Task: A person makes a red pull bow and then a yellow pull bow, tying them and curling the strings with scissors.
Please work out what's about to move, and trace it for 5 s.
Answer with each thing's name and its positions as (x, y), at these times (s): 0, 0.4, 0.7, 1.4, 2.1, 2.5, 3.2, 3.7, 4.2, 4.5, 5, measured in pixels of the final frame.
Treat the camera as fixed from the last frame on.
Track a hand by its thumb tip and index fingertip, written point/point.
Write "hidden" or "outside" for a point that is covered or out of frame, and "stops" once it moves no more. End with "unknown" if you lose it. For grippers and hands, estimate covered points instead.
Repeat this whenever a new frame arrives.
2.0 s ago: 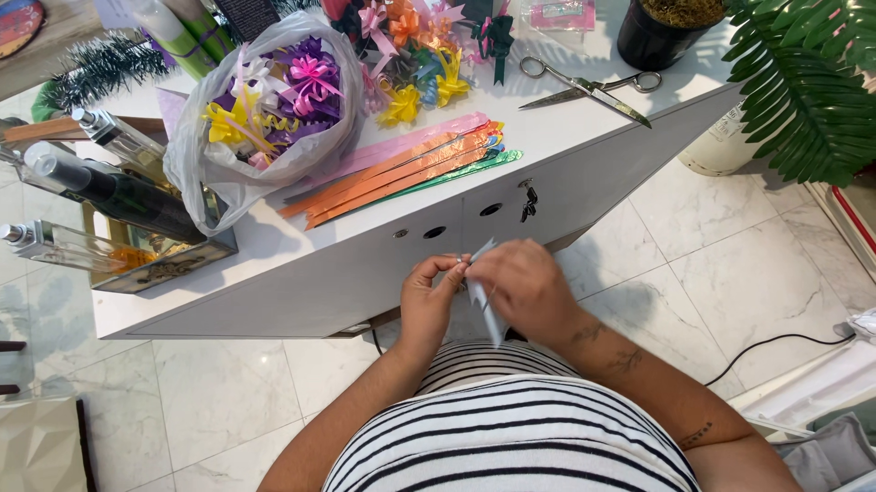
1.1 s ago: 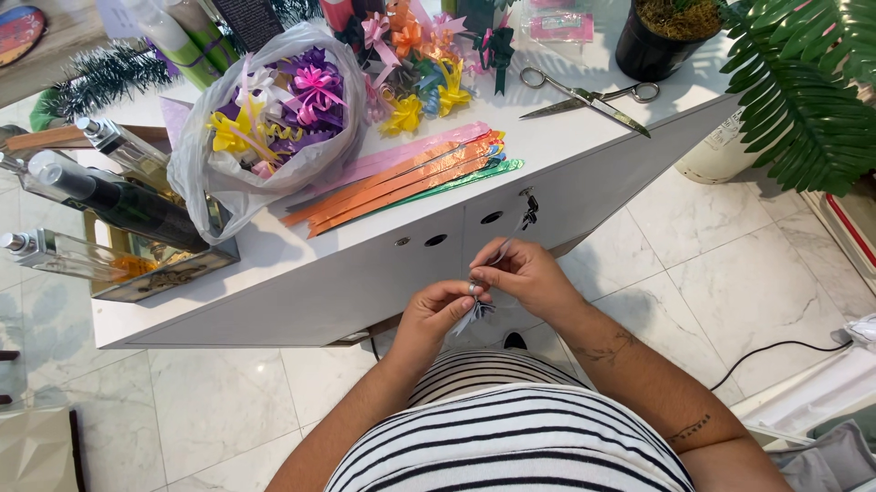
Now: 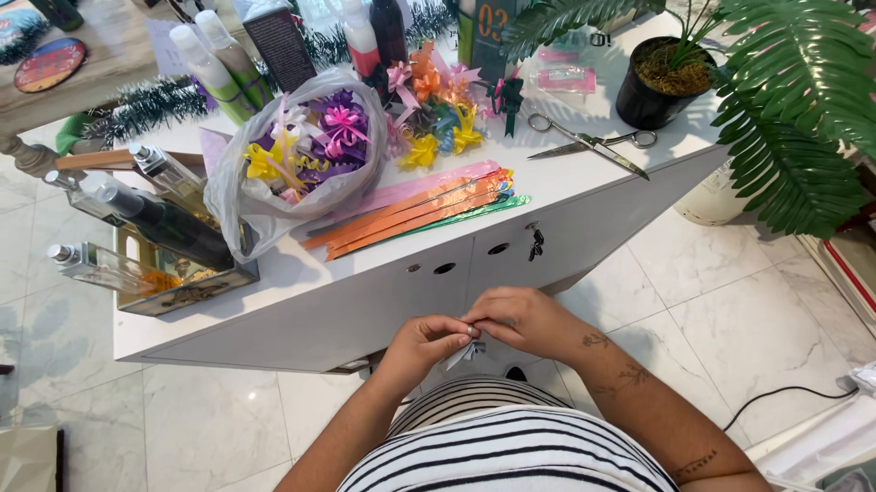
silver-grey ribbon pull bow: (474, 344) (478, 337) (465, 330) (461, 325) (469, 320) (448, 323) (449, 331) (463, 323) (466, 324) (459, 333) (471, 335)
left hand: (475, 341)/(478, 333) (475, 333)/(478, 323) (463, 319)/(464, 307) (458, 312)/(461, 298) (465, 322)/(474, 312) (448, 318)/(455, 305) (453, 324)/(453, 322) (462, 323)/(456, 321) (465, 324)/(461, 321) (464, 327)/(462, 324) (473, 327)/(471, 326)
right hand: (478, 325)/(468, 327) (480, 327)/(486, 327) (477, 327)/(482, 326) (461, 314)/(472, 322) (487, 305)/(493, 313) (548, 237)/(552, 242) (458, 322)/(469, 337) (469, 307)/(472, 330) (477, 294)/(476, 323) (481, 291)/(479, 320) (498, 270)/(494, 299)

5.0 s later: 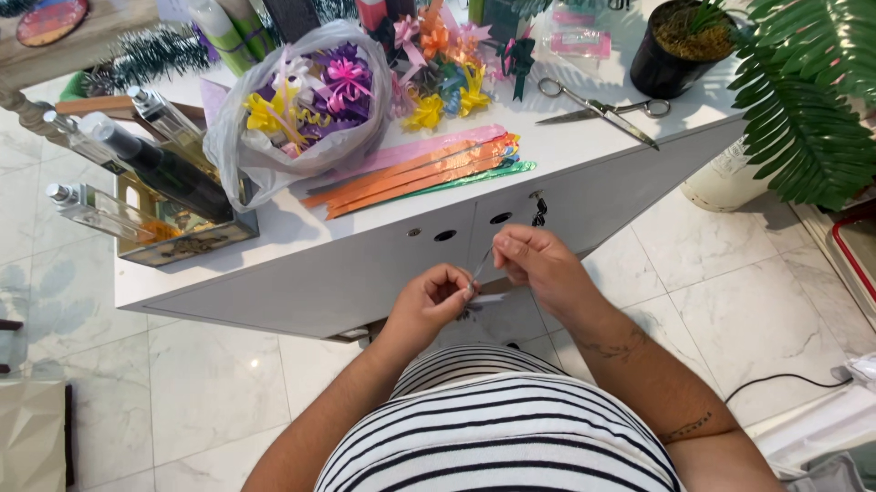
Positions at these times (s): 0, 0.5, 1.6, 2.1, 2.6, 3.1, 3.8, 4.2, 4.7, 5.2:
silver-grey ribbon pull bow: (469, 301) (465, 304) (555, 250) (579, 236) (576, 238) (583, 250) (585, 252) (585, 260) (578, 240) (585, 241)
left hand: (472, 294)/(470, 293) (467, 289)/(471, 278) (570, 254)/(566, 247) (592, 235)/(589, 237) (565, 228)/(562, 227) (577, 241)/(577, 240) (581, 245)/(576, 246) (575, 248)/(567, 247) (554, 232)/(552, 236) (556, 229)/(557, 232)
right hand: (500, 236)/(494, 265) (494, 235)/(489, 254) (632, 201)/(627, 221) (662, 182)/(655, 206) (602, 233)/(590, 228) (583, 231)/(590, 226) (577, 227)/(582, 232) (580, 227)/(586, 232) (604, 246)/(603, 248) (617, 244)/(613, 248)

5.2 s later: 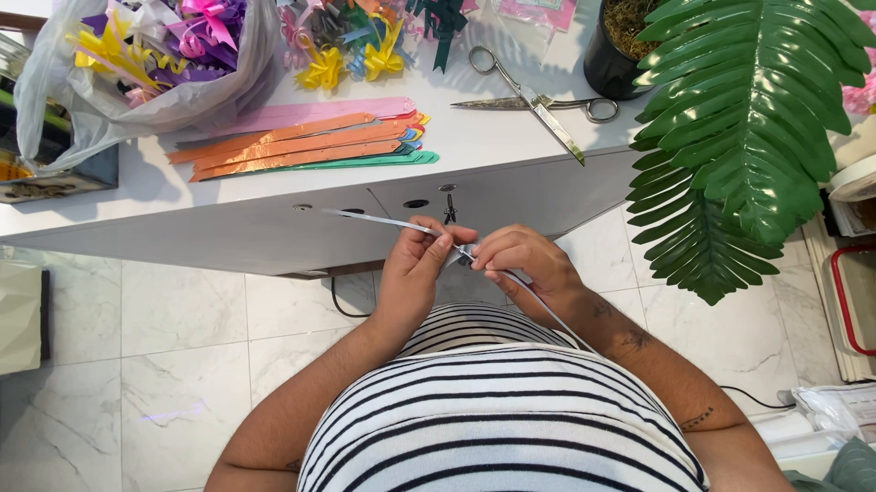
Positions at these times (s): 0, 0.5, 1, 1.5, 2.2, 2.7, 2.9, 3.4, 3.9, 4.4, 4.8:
silver-grey ribbon pull bow: (465, 257) (458, 267) (459, 273) (465, 262) (445, 255) (448, 259) (451, 261) (461, 263) (462, 260) (450, 261) (428, 243)
left hand: (446, 234)/(447, 237) (455, 246)/(451, 247) (467, 254)/(460, 235) (466, 252)/(460, 244) (458, 252)/(454, 253) (462, 257)/(462, 252) (460, 258)/(458, 259) (459, 260)/(467, 262) (457, 251)/(453, 249) (447, 241)/(447, 234) (429, 242)/(433, 239)
right hand: (486, 273)/(483, 274) (475, 258)/(473, 249) (456, 251)/(462, 248) (467, 244)/(470, 242) (473, 241)/(471, 241) (472, 238)/(469, 234) (474, 237)/(472, 236) (474, 240)/(470, 236) (479, 237)/(477, 234) (520, 240)/(557, 161) (480, 322)/(481, 268)

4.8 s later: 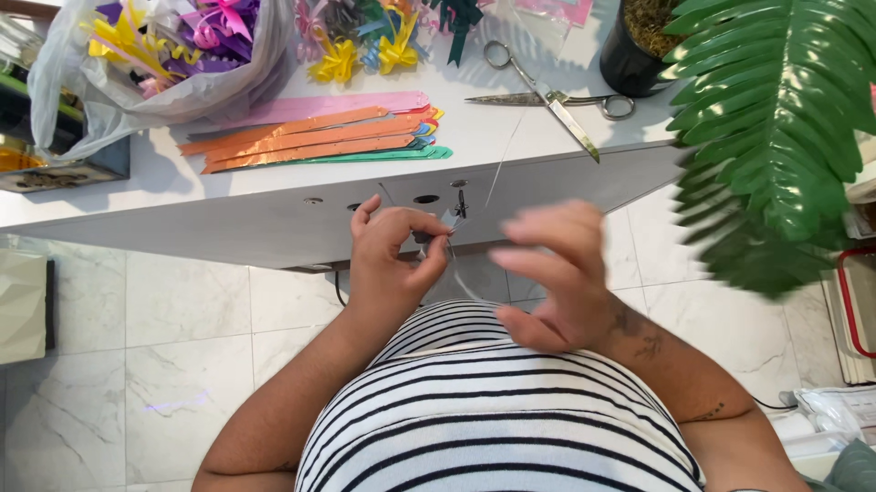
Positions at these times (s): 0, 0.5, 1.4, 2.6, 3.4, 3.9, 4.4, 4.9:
silver-grey ribbon pull bow: (441, 238) (439, 250) (441, 268) (464, 306) (454, 277) (423, 269) (402, 267) (389, 263)
left hand: (442, 237)/(446, 234) (432, 249)/(434, 245) (438, 269)/(444, 254) (463, 294)/(464, 290) (449, 256)/(451, 262) (409, 246)/(415, 252) (384, 236)/(375, 253) (371, 230)/(361, 241)
right hand: (495, 319)/(498, 264) (451, 247)/(444, 243) (465, 250)/(463, 260) (469, 269)/(458, 275) (449, 254)/(451, 247) (426, 266)/(432, 258) (423, 268)/(424, 267) (404, 262)/(405, 262)

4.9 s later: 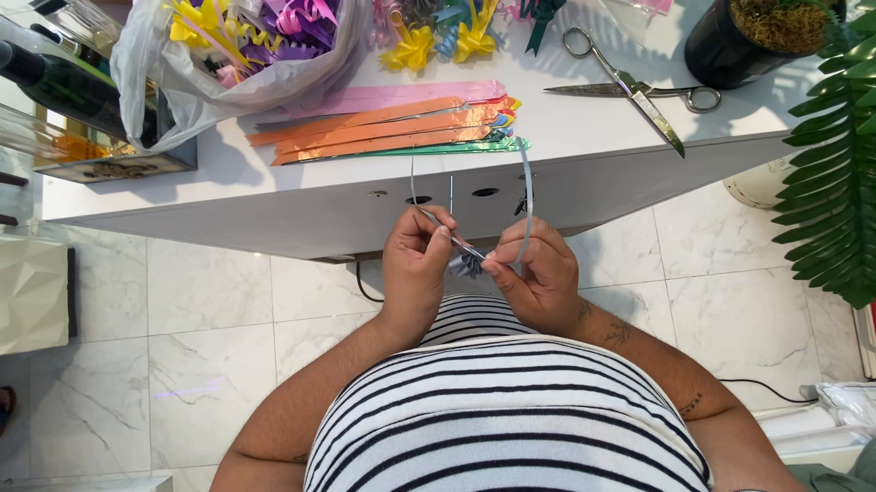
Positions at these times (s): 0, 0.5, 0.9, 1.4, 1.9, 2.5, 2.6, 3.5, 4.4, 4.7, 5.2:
silver-grey ribbon pull bow: (468, 261) (465, 245) (458, 246) (430, 233) (422, 233) (437, 212) (447, 210) (450, 241) (438, 278) (420, 276) (431, 286)
metal scissors: (628, 90) (628, 90) (628, 90) (628, 90) (636, 97) (616, 228) (566, 249) (519, 239) (464, 263) (472, 266) (484, 269)
left hand: (446, 227)/(437, 238) (463, 254)/(460, 218) (459, 254)/(462, 221) (428, 236)/(427, 216) (428, 250)/(414, 210) (419, 199)/(438, 209) (436, 199)/(451, 208) (444, 255)/(444, 183) (431, 298)/(434, 257) (417, 285)/(421, 260) (423, 291)/(420, 280)
right hand: (489, 261)/(489, 261) (482, 232)/(485, 229) (472, 256)/(478, 254) (624, 116)/(629, 94) (632, 115)/(634, 87) (598, 242)/(612, 215) (532, 269)/(552, 231) (489, 253)/(493, 231) (451, 250)/(445, 261) (474, 265)/(441, 247) (448, 275)/(452, 269)

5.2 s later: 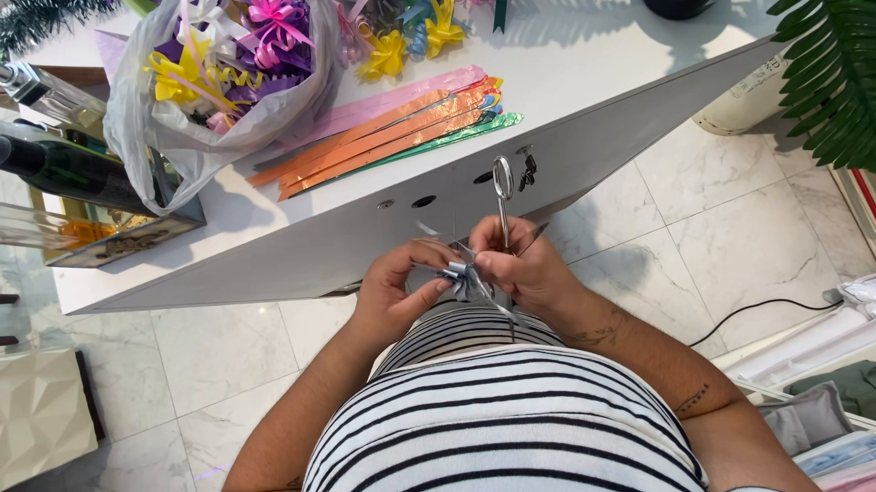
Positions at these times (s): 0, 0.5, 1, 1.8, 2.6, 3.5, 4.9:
silver-grey ribbon pull bow: (460, 276) (449, 266) (431, 263) (444, 293) (461, 259) (522, 223) (484, 274)
metal scissors: (506, 246) (497, 251) (488, 253) (489, 262) (499, 253) (571, 225) (518, 242)
left hand: (454, 282)/(449, 273) (447, 285)/(435, 253) (438, 277)/(425, 261) (445, 298)/(442, 283) (457, 263)/(447, 247) (527, 224)/(513, 214) (483, 291)/(489, 257)
right hand: (473, 261)/(474, 256) (459, 258)/(464, 250) (450, 264)/(454, 252) (458, 276)/(458, 267) (460, 270)/(471, 256) (540, 246)/(547, 241) (497, 269)/(498, 259)

